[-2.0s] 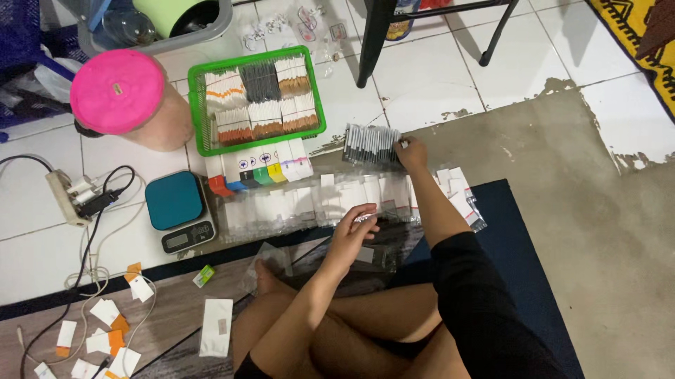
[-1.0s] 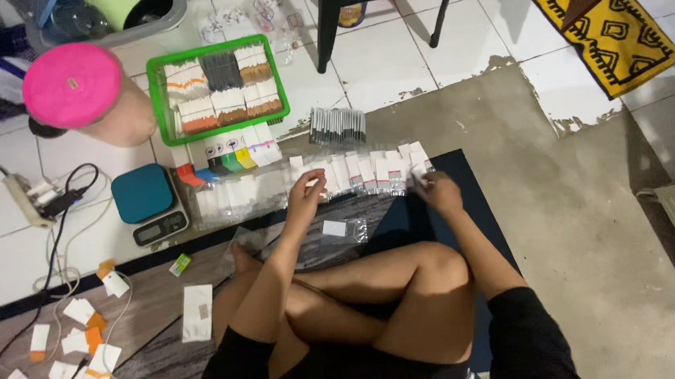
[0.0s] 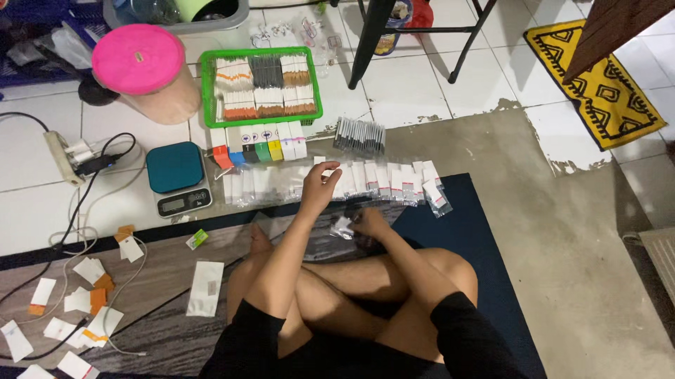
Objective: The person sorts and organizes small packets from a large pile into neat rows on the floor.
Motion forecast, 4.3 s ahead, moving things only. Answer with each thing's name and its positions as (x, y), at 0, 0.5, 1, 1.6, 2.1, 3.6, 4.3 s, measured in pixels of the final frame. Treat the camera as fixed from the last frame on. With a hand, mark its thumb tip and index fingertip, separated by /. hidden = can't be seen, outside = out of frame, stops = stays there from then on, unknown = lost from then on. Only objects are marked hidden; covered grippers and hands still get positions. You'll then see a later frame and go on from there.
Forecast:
small metal stapler with red tip: (326, 177) (380, 216) (382, 217) (387, 206) (392, 195) (396, 200) (398, 201)
clear packet with white and black card: (344, 226) (370, 207) (364, 189) (366, 179) (371, 183) stops
left hand: (341, 172)/(340, 166) (359, 187)/(366, 169) (350, 173)/(350, 171) (346, 175)/(347, 176) (347, 179)/(347, 185) (360, 185)/(357, 182) (357, 182)/(356, 179)
right hand: (351, 227)/(355, 221) (364, 197)/(362, 194) (370, 185)/(354, 193) (374, 180)/(374, 177) (363, 195)/(373, 174) (377, 183)/(378, 183) (379, 185)/(378, 180)

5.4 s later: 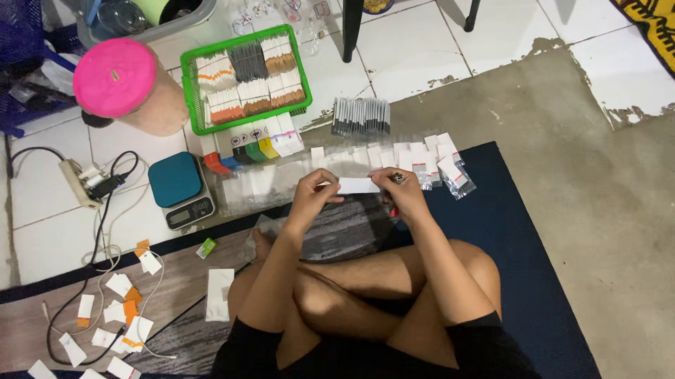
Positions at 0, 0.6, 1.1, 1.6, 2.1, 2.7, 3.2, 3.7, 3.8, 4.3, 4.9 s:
small metal stapler with red tip: (395, 195) (394, 191) (392, 197) (385, 190) (378, 195) (374, 197) (372, 197) (406, 191) (418, 210) (396, 192) (383, 188)
clear packet with white and black card: (359, 185) (357, 191) (354, 208) (348, 185) (343, 180) (341, 179) (339, 176) (330, 174) (332, 176) (351, 195) (354, 211)
left hand: (339, 185)/(339, 183) (342, 184)/(341, 182) (338, 206)/(348, 203) (338, 180)/(325, 160) (353, 181)/(351, 186) (332, 170)/(334, 174) (321, 168)/(321, 164) (315, 166)/(315, 162) (320, 167)/(320, 162) (351, 186)/(350, 182) (353, 190)/(353, 187)
right hand: (371, 174)/(371, 173) (368, 184)/(364, 178) (372, 205)/(364, 202) (359, 192)/(360, 181) (351, 192)/(351, 189) (351, 189)/(350, 193) (348, 190)/(348, 191) (389, 191)/(388, 180) (400, 217)/(400, 207) (368, 200)/(369, 182) (359, 192)/(360, 189)

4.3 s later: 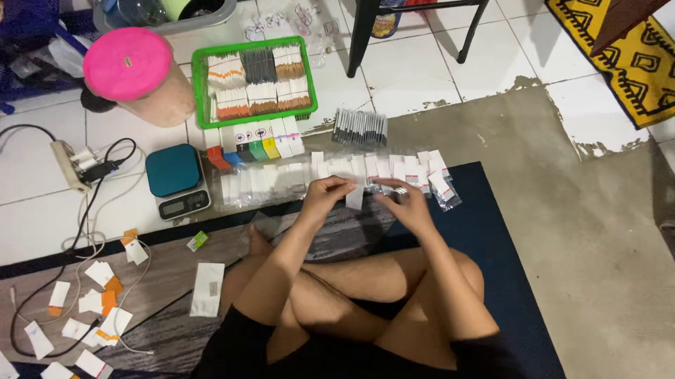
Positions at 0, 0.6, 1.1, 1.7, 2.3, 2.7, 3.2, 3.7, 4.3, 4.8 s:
small metal stapler with red tip: (399, 194) (385, 191) (388, 187) (392, 191) (404, 196) (404, 196) (392, 192) (368, 191) (312, 167) (298, 165)
clear packet with white and black card: (355, 194) (357, 210) (358, 200) (357, 198) (372, 205) (372, 207) (365, 217) (351, 192) (391, 130) (385, 134)
left hand: (356, 185)/(355, 182) (358, 189)/(359, 187) (362, 188)/(359, 184) (358, 187)/(357, 186) (378, 200)/(378, 200) (380, 201)/(380, 201) (371, 207)/(375, 217) (346, 180)/(341, 176) (322, 157)/(320, 150) (305, 151)/(307, 144)
right hand: (372, 199)/(374, 183) (362, 193)/(363, 190) (365, 183)/(371, 181) (381, 175)/(376, 176) (414, 177)/(406, 187) (412, 177)/(406, 186) (401, 171)/(388, 175) (354, 190)/(357, 185) (397, 137)/(400, 132) (383, 132)/(392, 130)

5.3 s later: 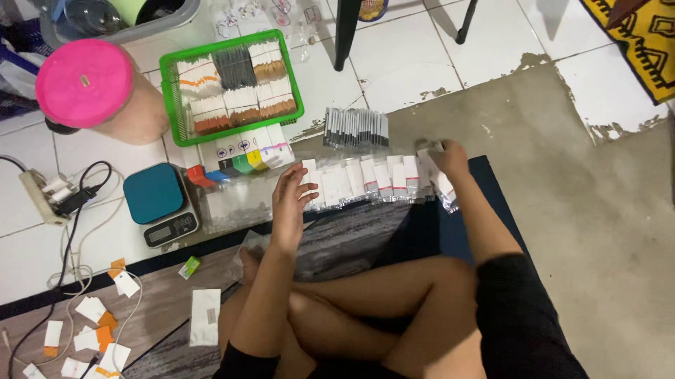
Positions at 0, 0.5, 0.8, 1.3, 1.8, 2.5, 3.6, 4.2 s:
small metal stapler with red tip: (295, 191) (292, 192) (328, 221) (433, 354) outside (484, 365) (427, 347) (411, 298)
clear packet with red-striped white card: (447, 194) (457, 195) (475, 205) (411, 354) outside (427, 345) (351, 316) (338, 282)
left hand: (299, 173)/(301, 164) (302, 173)/(302, 168) (345, 215)/(343, 208) outside/(407, 365) outside outside/(413, 364) (311, 336)/(315, 330) (298, 296)/(301, 297)
right hand: (432, 151)/(438, 144) (454, 200)/(464, 192) (470, 208)/(479, 205) (397, 364)/(413, 345) outside (453, 361)/(452, 349) (388, 340)/(385, 330) (371, 288)/(369, 279)

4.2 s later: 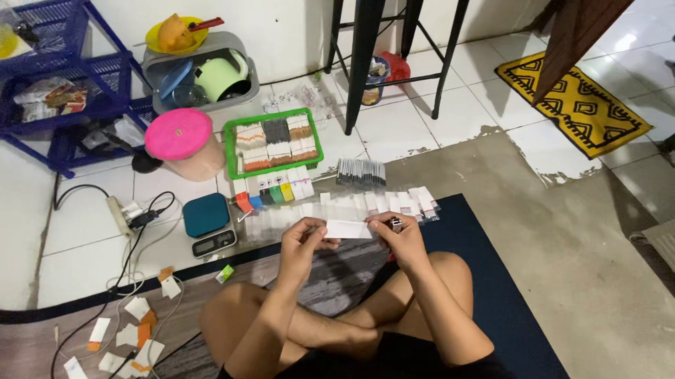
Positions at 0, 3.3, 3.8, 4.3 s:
clear packet with red-striped white card: (348, 227) (323, 270) (331, 271) (337, 274)
left hand: (324, 227)/(326, 230) (311, 263)/(310, 261) (318, 264)/(318, 263) (326, 270)/(326, 267)

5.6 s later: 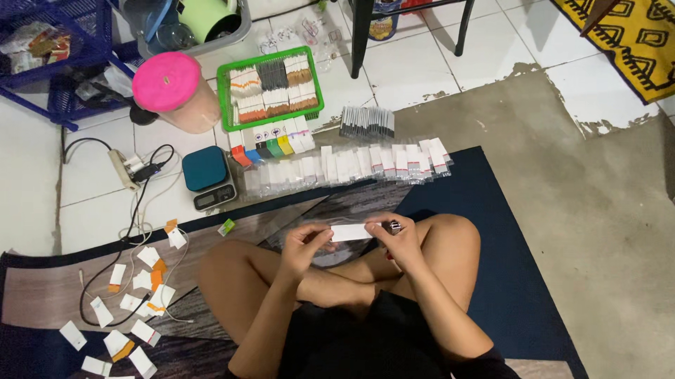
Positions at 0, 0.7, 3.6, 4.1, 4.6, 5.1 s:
small metal stapler with red tip: (391, 231) hidden hidden (427, 222) (400, 177) (417, 191)
clear packet with red-striped white card: (351, 232) (341, 232) (323, 228) (369, 215) (356, 176) (370, 182)
left hand: (331, 232)/(331, 229) (322, 230)/(322, 226) (304, 227)/(304, 225) (349, 209)/(349, 204) (342, 182)/(340, 173) (343, 183)/(347, 181)
right hand: (366, 224)/(367, 220) (450, 224)/(443, 211) unknown

